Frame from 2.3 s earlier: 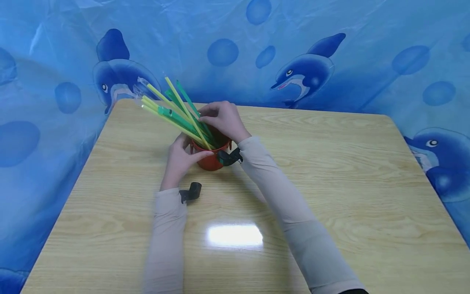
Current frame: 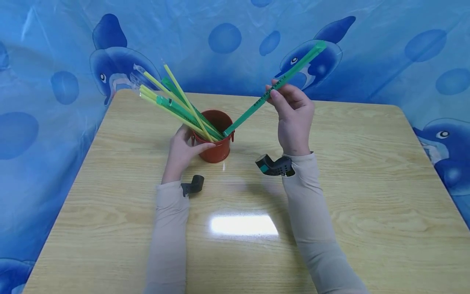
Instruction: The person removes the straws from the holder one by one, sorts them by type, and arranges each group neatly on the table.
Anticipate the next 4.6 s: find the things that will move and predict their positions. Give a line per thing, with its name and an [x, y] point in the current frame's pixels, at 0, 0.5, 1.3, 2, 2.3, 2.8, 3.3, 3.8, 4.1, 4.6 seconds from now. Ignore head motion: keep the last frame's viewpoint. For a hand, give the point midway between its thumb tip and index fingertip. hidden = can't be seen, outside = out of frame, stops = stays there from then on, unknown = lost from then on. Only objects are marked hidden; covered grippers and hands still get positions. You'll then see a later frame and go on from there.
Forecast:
green wrapped straw: [270, 93] [274, 102] [258, 140] [251, 153] [250, 154] [251, 153] [249, 153] [249, 153] [245, 155] [245, 155]
right hand: [276, 87] [280, 95] [261, 129] [253, 143] [253, 143] [253, 144] [253, 144] [253, 144] [254, 143] [254, 138]

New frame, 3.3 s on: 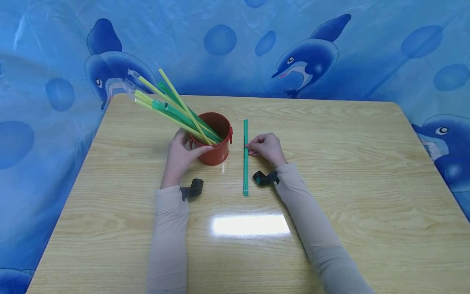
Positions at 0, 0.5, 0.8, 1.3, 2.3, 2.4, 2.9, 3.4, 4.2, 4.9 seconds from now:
green wrapped straw: [187, 111] [187, 111] [187, 111] [187, 111] [187, 111] [187, 111] [187, 111] [187, 111] [190, 113] [200, 101]
right hand: [251, 145] [252, 145] [253, 145] [252, 139] [220, 112] [215, 111] [199, 109] [197, 113] [197, 115] [206, 103]

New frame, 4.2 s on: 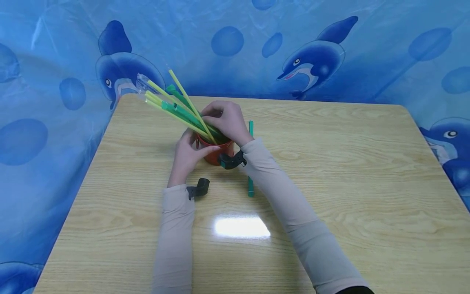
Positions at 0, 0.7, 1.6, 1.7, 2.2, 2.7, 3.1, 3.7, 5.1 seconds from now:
green wrapped straw: [197, 114] [207, 102] [224, 73] [229, 66] [262, 62] [292, 77] [285, 97] [264, 134] [255, 157]
right hand: [204, 115] [213, 104] [229, 79] [233, 76] [262, 71] [293, 83] [290, 100] [269, 128] [260, 148]

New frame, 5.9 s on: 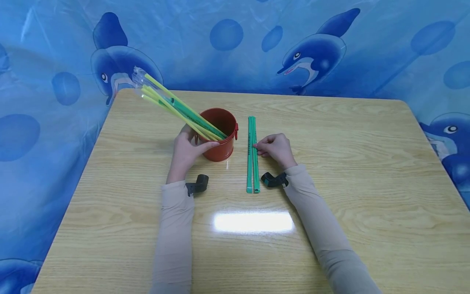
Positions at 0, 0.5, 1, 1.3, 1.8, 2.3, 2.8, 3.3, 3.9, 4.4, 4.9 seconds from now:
right hand: [260, 145] [260, 145] [260, 145] [261, 142] [250, 131] [232, 123] [211, 120] [203, 121] [201, 123] [202, 122] [206, 120]

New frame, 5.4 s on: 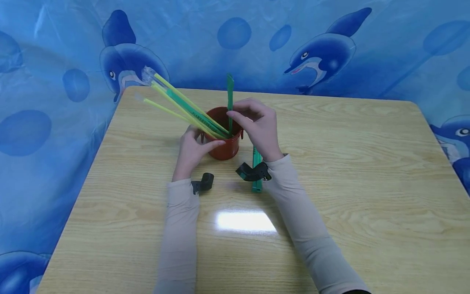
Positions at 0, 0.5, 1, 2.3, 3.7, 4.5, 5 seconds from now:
green wrapped straw: [231, 108] [256, 96] [279, 93] [272, 141] [265, 153] stops
right hand: [234, 110] [259, 97] [283, 94] [277, 133] [270, 142] stops

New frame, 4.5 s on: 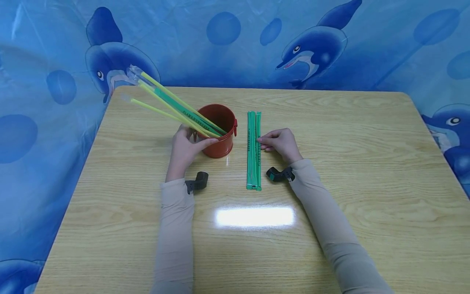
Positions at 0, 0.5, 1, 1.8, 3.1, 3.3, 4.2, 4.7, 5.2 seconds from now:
right hand: [263, 140] [263, 139] [264, 140] [265, 139] [239, 123] [232, 120] [201, 113] [196, 116] [196, 119]

